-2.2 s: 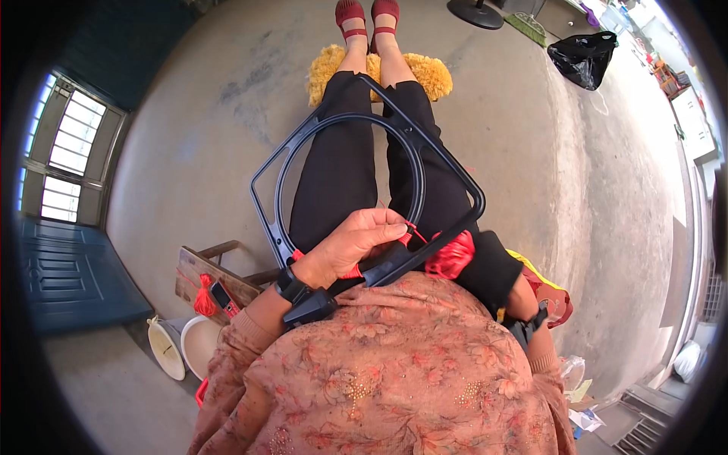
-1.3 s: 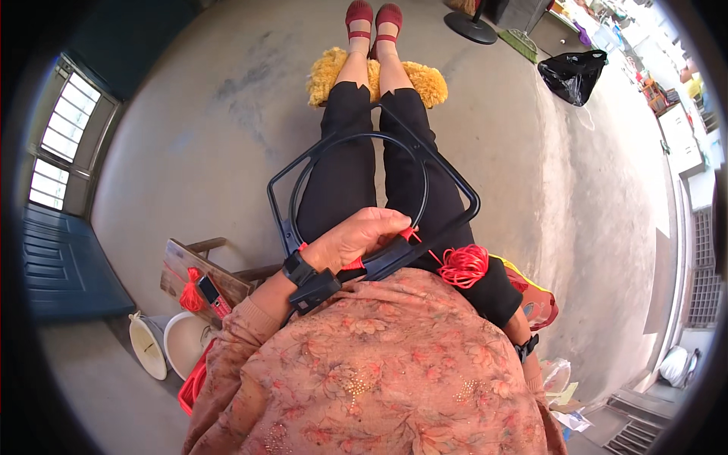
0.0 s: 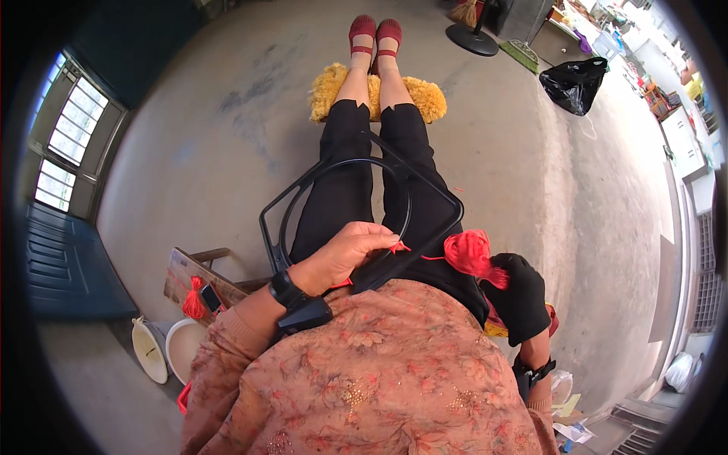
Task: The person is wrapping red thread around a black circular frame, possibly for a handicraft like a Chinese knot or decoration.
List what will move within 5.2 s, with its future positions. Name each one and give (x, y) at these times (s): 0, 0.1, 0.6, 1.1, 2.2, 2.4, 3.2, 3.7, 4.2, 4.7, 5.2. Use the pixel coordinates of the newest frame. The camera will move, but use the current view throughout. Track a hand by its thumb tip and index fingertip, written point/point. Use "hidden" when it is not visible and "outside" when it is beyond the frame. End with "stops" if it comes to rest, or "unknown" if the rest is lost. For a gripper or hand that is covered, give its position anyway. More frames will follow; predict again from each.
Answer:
red thread bundle: (472, 256) (463, 257) (412, 229) (404, 220) (472, 200) (491, 215) (560, 302) (410, 219) (401, 225) (540, 270) (536, 287)
left hand: (395, 240)/(399, 247) (395, 241)/(399, 249) (394, 238)/(398, 250) (374, 215)/(395, 224) (389, 245)/(403, 249) (388, 241)/(400, 247) (393, 230)/(401, 238) (390, 236)/(394, 242) (379, 221)/(397, 231) (389, 238)/(402, 244) (392, 231)/(398, 237)
right hand: (484, 282)/(494, 259) (475, 275)/(484, 253) (407, 215)/(401, 193) (409, 202)/(401, 195) (491, 196)/(473, 186) (511, 204)/(493, 196) (572, 282)/(563, 284) (417, 211)/(406, 191) (408, 200)/(399, 194) (554, 234)/(547, 236) (550, 261)/(538, 267)

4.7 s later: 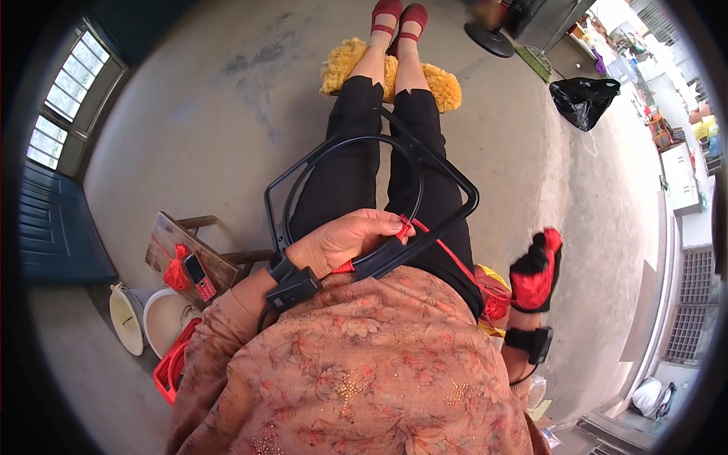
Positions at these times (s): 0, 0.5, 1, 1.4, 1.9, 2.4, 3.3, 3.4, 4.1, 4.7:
red thread bundle: (537, 275) (530, 291) (517, 275) (421, 226) (419, 208) (542, 304) (411, 221) (417, 216) (537, 292) (468, 260)
left hand: (400, 224)/(412, 231) (404, 217)/(408, 224) (406, 226)/(409, 233) (410, 226)/(410, 235) (395, 202)/(407, 224) (399, 211)/(411, 224) (409, 217)/(407, 232) (406, 210)/(407, 229) (404, 213)/(414, 228) (408, 220)/(409, 228)
right hand: (554, 242)/(548, 243) (546, 268)/(534, 271) (533, 253)/(517, 249) (424, 202)/(419, 188) (446, 249)/(447, 239) (562, 270)/(549, 263) (424, 192)/(414, 179) (421, 196)/(412, 185) (551, 265)/(546, 259) (484, 234)/(469, 220)

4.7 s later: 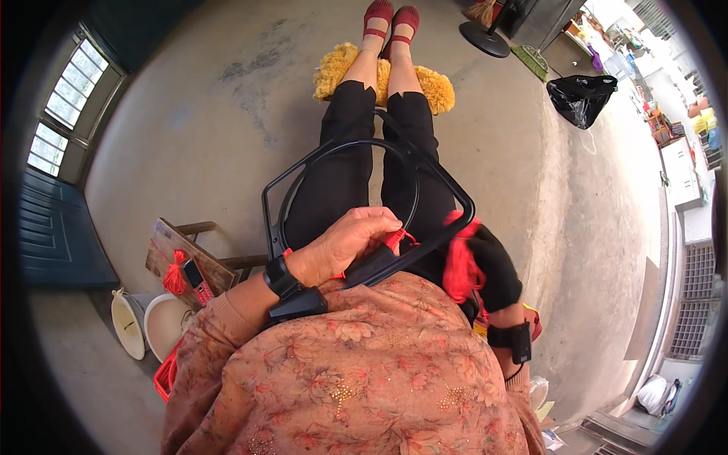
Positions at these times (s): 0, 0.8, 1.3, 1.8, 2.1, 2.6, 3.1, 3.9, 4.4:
red thread bundle: (461, 262) (447, 193) (513, 314) (436, 245) (404, 237) (424, 191) (496, 297) (403, 220) (449, 200)
right hand: (475, 235)/(461, 221) (468, 190)/(452, 185) (534, 273)/(516, 269) (448, 226)/(438, 209) (410, 201)/(404, 188) (462, 189)/(446, 183) (515, 257)/(492, 282) (418, 199)/(404, 194) (477, 187)/(460, 185)

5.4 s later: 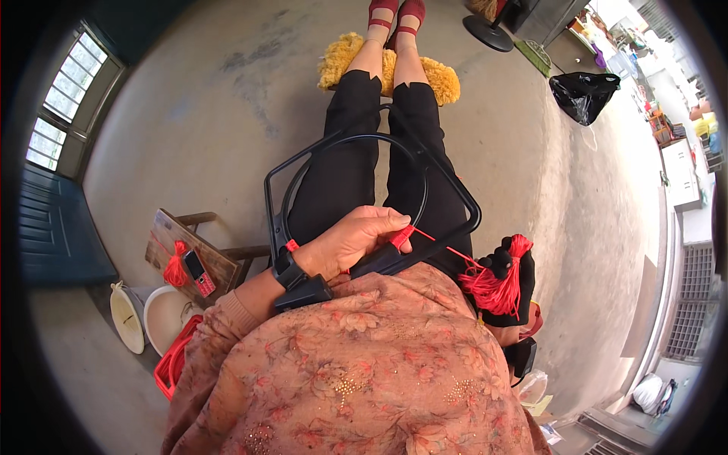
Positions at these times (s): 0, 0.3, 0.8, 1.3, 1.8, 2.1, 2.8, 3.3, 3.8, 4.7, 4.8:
red thread bundle: (500, 282) (466, 251) (460, 250) (490, 260) (527, 265) (442, 247) (420, 209) (518, 236) (541, 289) (417, 213) (432, 190)
left hand: (405, 217)/(408, 228) (401, 215)/(405, 223) (401, 220)/(405, 226) (404, 221)/(409, 231) (404, 217)/(409, 225) (405, 217)/(405, 227) (395, 204)/(415, 224) (401, 214)/(414, 233) (411, 214)/(412, 222) (399, 198)/(417, 217) (399, 203)/(414, 221)
right hand: (473, 264)/(461, 253) (450, 260)/(451, 236) (418, 260)/(414, 233) (515, 230)/(500, 218) (551, 248)/(534, 234) (443, 236)/(435, 209) (432, 197)/(429, 186) (522, 217)/(519, 209) (552, 268)/(541, 272) (424, 214)/(423, 192) (459, 210)/(451, 194)

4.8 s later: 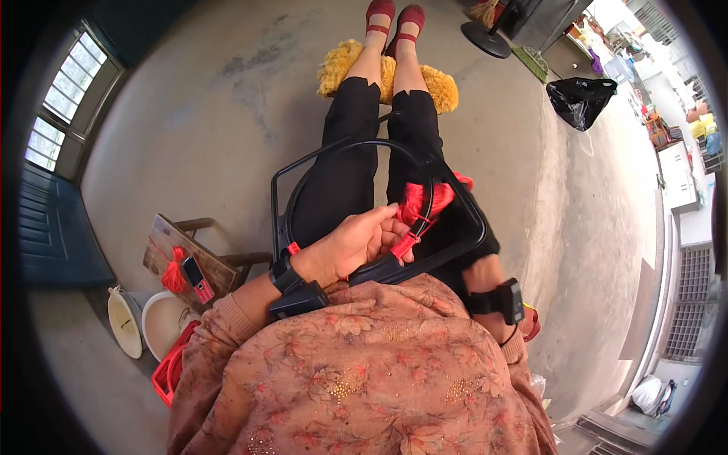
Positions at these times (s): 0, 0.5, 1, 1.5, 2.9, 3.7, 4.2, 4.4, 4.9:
red thread bundle: (430, 199) (530, 292) (516, 270) (419, 223) (514, 291) (427, 222) (433, 223) (414, 213) (420, 211)
left hand: (397, 213)/(412, 230) (406, 233)/(411, 239) (407, 220)/(407, 232) (403, 215)/(413, 232) (404, 218)/(415, 233) (405, 223)/(405, 230) (412, 230)/(407, 235) (415, 229)/(414, 227) (397, 208)/(410, 223)
right hand: (456, 219)/(449, 203) (549, 264)/(536, 258) (531, 248)/(514, 242) (423, 202)/(411, 186) (546, 255)/(531, 254) (432, 204)/(425, 190) (438, 224)/(436, 217) (423, 210)/(424, 198) (413, 195)/(414, 175)

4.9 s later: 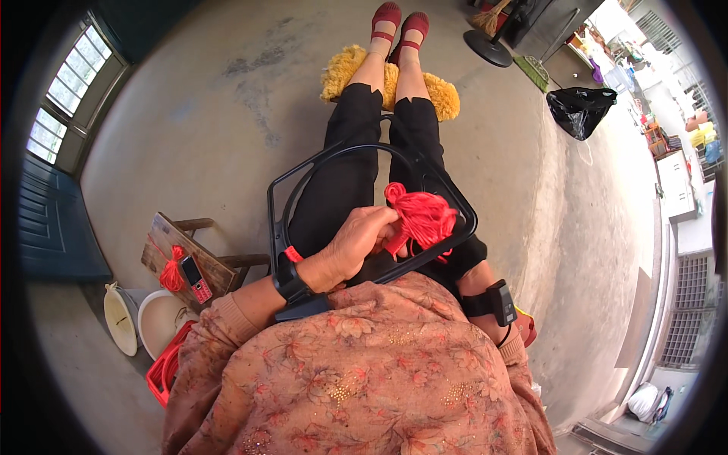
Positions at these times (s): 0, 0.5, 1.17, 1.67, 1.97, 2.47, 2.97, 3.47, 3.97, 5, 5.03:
red thread bundle: (421, 216) (414, 194) (512, 291) (452, 257) (412, 227) (431, 203) (493, 302) (517, 256) (445, 259) (506, 247) (514, 261)
left hand: (398, 213)/(411, 228) (403, 223)/(412, 238) (406, 217)/(413, 237) (407, 224)/(406, 233) (412, 227)/(415, 236) (392, 211)/(412, 231) (414, 224)/(413, 240) (408, 221)/(410, 234) (403, 224)/(406, 236) (398, 225)/(410, 246) (398, 225)/(410, 245)
right hand: (414, 201)/(416, 181) (428, 202)/(428, 184) (534, 272)/(518, 267) (468, 243)/(457, 228) (414, 212)/(411, 196) (476, 192)/(458, 185) (517, 270)/(495, 267) (545, 248)/(532, 238) (464, 244)/(454, 223) (515, 219)/(508, 220) (526, 231)/(519, 235)

